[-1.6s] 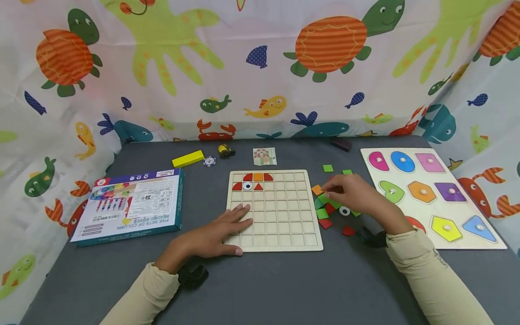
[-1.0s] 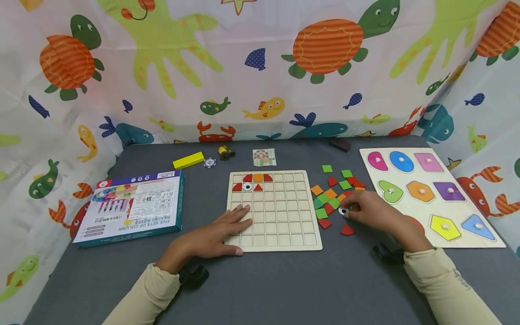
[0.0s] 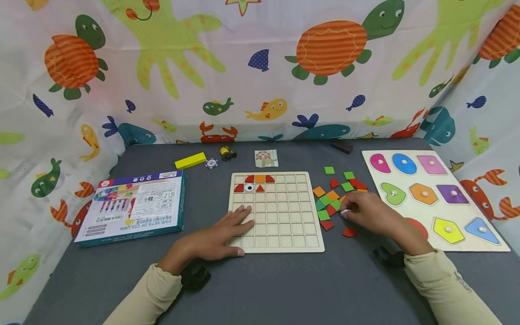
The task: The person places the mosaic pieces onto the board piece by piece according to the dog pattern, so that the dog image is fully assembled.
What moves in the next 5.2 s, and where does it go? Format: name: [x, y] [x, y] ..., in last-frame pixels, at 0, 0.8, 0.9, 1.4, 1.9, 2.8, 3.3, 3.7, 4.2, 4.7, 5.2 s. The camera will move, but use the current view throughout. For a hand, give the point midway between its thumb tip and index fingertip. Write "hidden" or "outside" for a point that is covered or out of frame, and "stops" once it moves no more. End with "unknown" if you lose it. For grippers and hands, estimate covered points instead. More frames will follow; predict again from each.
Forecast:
white eye mosaic tile: [345, 213] [291, 189] [287, 188] [274, 187] [271, 187] stops
right hand: [342, 211] [292, 188] [287, 187] [275, 183] [271, 182] [269, 186] [273, 184] [298, 179] [322, 173] [331, 169] [327, 169]

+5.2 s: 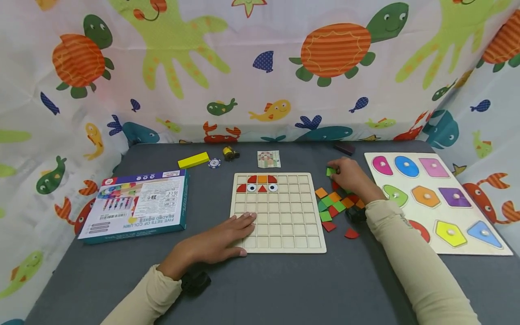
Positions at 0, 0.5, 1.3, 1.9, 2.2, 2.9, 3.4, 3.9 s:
green square mosaic tile: [331, 172] [316, 175] [264, 188] [241, 195] stops
right hand: [330, 170] [316, 172] [265, 184] [243, 190] [241, 190] [242, 193] [258, 191] [307, 173]

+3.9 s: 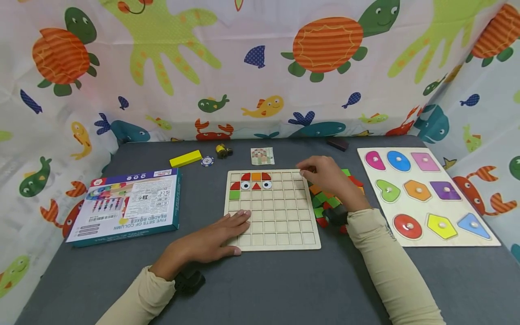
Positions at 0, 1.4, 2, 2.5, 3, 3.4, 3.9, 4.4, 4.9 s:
red quarter-circle mosaic tile: hidden [326, 177] [299, 168] [267, 181] [243, 193] [233, 204] stops
right hand: [301, 170] [322, 180] [297, 171] [269, 179] [245, 191] [235, 201] stops

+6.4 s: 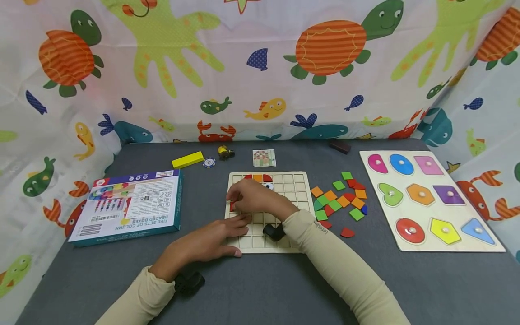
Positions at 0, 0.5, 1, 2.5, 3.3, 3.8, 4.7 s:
red quarter-circle mosaic tile: [359, 187] [359, 187] [359, 187] [358, 189] [352, 185] [333, 170] [312, 169]
right hand: [235, 204] [255, 191] [284, 185] [355, 185] [352, 185] [332, 173] [312, 168]

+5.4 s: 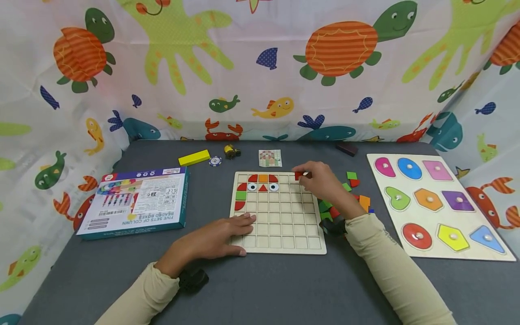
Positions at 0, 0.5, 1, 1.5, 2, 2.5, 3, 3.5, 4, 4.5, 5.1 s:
red quarter-circle mosaic tile: [298, 175] [274, 182] [255, 194] stops
right hand: [297, 175] [276, 181] [256, 190] [253, 194] [254, 190] [281, 180] [323, 175] [351, 180] [353, 180] [353, 180] [349, 182]

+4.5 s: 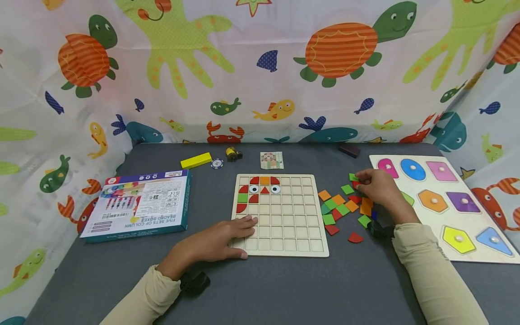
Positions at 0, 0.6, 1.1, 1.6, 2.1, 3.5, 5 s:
red quarter-circle mosaic tile: [356, 184] [351, 182] [328, 180] [299, 185] [271, 195] [252, 208] [253, 207]
right hand: [356, 182] [351, 183] [326, 178] [299, 184] [271, 193] [253, 206] [341, 195]

